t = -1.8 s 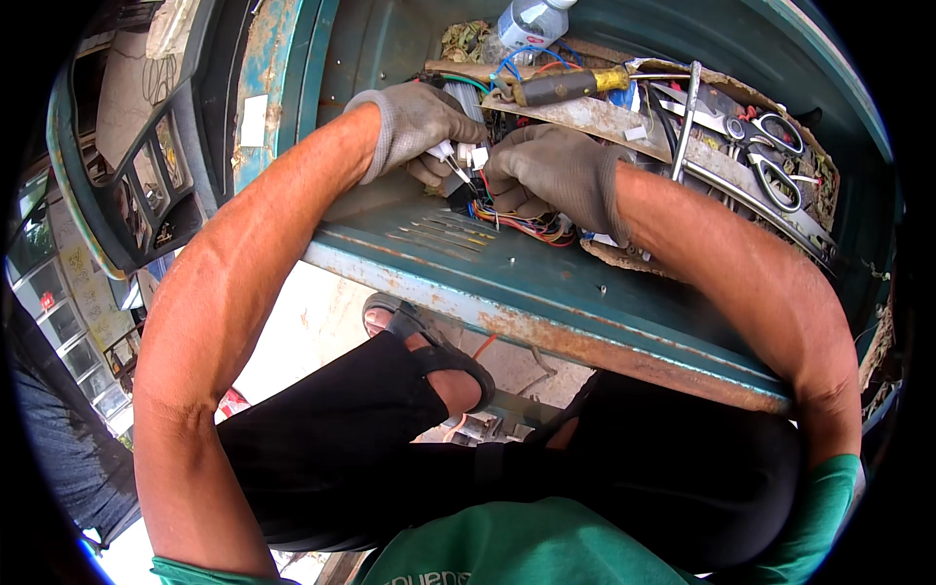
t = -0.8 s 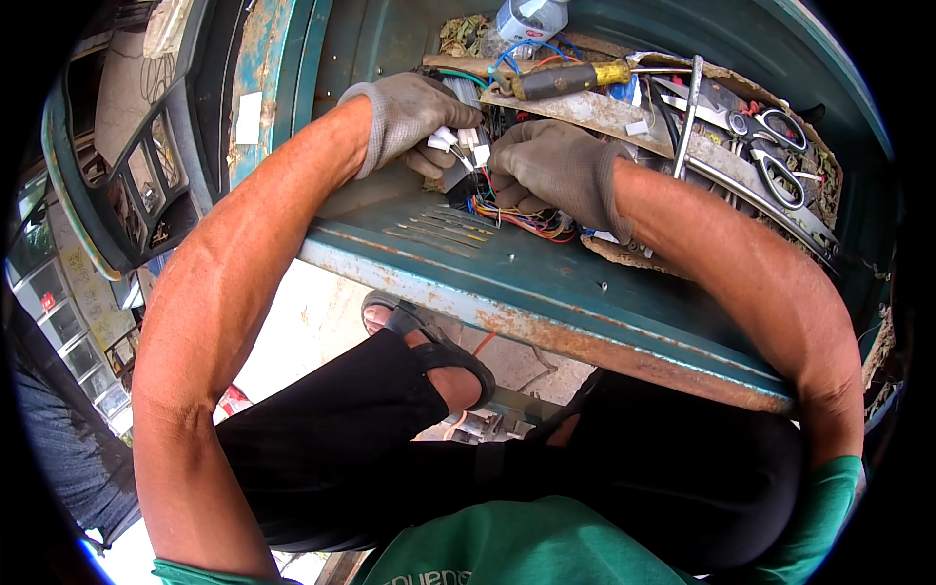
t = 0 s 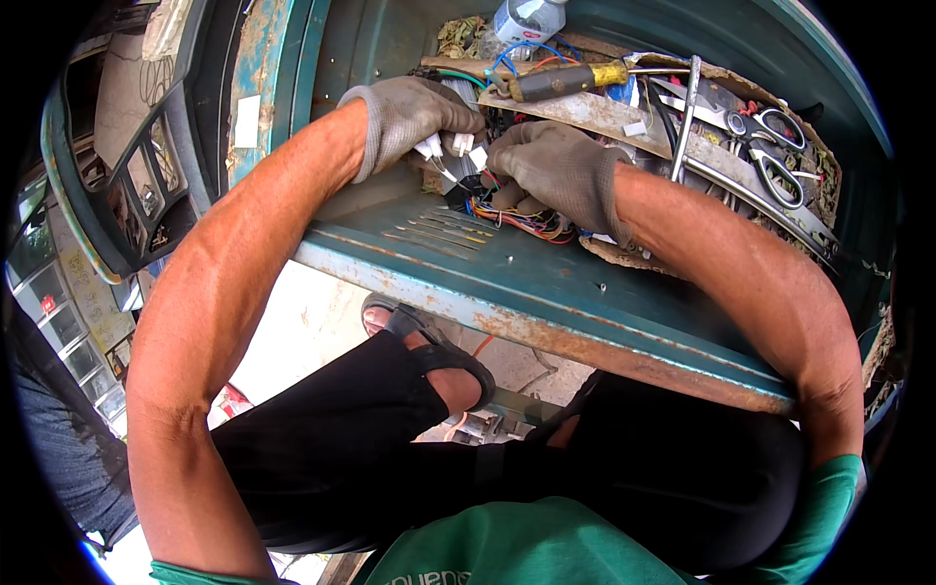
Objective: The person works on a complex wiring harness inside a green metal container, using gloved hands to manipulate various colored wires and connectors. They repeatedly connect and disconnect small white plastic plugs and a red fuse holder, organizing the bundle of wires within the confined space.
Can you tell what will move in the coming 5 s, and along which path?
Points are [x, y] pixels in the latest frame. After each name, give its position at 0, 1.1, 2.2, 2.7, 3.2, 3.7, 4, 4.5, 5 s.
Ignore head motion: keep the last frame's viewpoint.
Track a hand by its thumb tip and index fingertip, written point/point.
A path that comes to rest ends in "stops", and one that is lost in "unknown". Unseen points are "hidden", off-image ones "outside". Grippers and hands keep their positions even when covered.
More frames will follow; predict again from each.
left hand: [463, 133]/[480, 127] [487, 117]/[485, 126] [480, 116]/[481, 131] [476, 116]/[477, 131] [479, 119]/[479, 132] [482, 118]/[476, 132] [486, 118]/[479, 132] [483, 148]/[475, 135] [495, 133]/[482, 134]
right hand: [498, 187]/[492, 179] [497, 167]/[494, 174] [500, 158]/[490, 179] [498, 154]/[489, 168] [512, 190]/[502, 189] [493, 152]/[483, 171] [488, 162]/[488, 168] [492, 177]/[496, 179] [489, 172]/[496, 176]

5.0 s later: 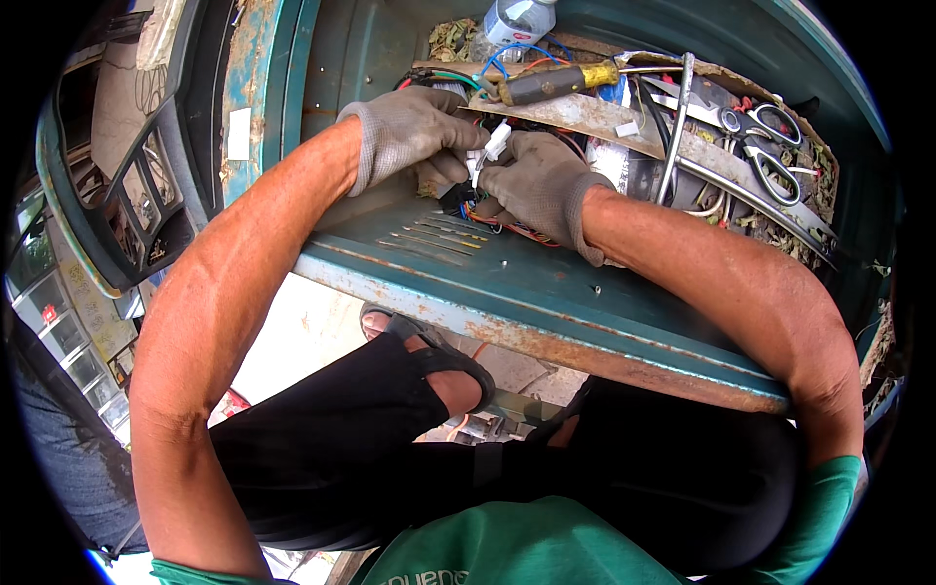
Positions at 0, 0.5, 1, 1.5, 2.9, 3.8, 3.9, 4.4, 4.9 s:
colored wiring harness with white plugs: [474, 199] [471, 202] [472, 204] [471, 203] [469, 200] [486, 209] [496, 211] stops
left hand: [487, 137]/[474, 138] [479, 132]/[471, 141] [445, 137]/[439, 135] [423, 143]/[427, 133] [485, 125]/[448, 113] [430, 169]/[433, 155] [416, 178]/[418, 163] [394, 192]/[401, 188] [391, 200]/[396, 198]
right hand: [481, 176]/[489, 180] [477, 174]/[482, 179] [478, 191]/[479, 185] [474, 181]/[477, 186] [480, 199]/[488, 200] [549, 215]/[541, 207] [547, 207]/[536, 196] [572, 163]/[553, 167] [546, 175]/[526, 174]

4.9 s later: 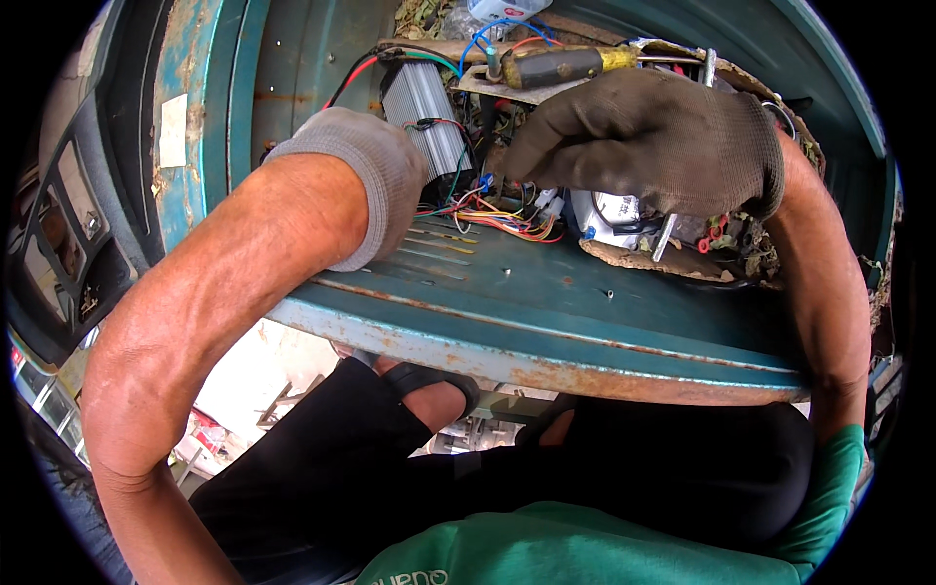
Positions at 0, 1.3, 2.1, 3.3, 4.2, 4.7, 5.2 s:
colored wiring harness with white plugs: [499, 214] [474, 202] hidden [460, 212] [503, 237] hidden hidden
left hand: [359, 204]/[362, 201] [403, 151]/[406, 144] [391, 135]/[404, 118] [422, 27]/[410, 13] [428, 22]/[425, 20] [452, 165]/[412, 152] [449, 153]/[400, 149]
right hand: [561, 173]/[529, 169] [486, 204]/[471, 201] [480, 199]/[466, 191] [493, 225]/[457, 185] [614, 293]/[583, 267] [597, 258]/[555, 248] [604, 254]/[560, 233]

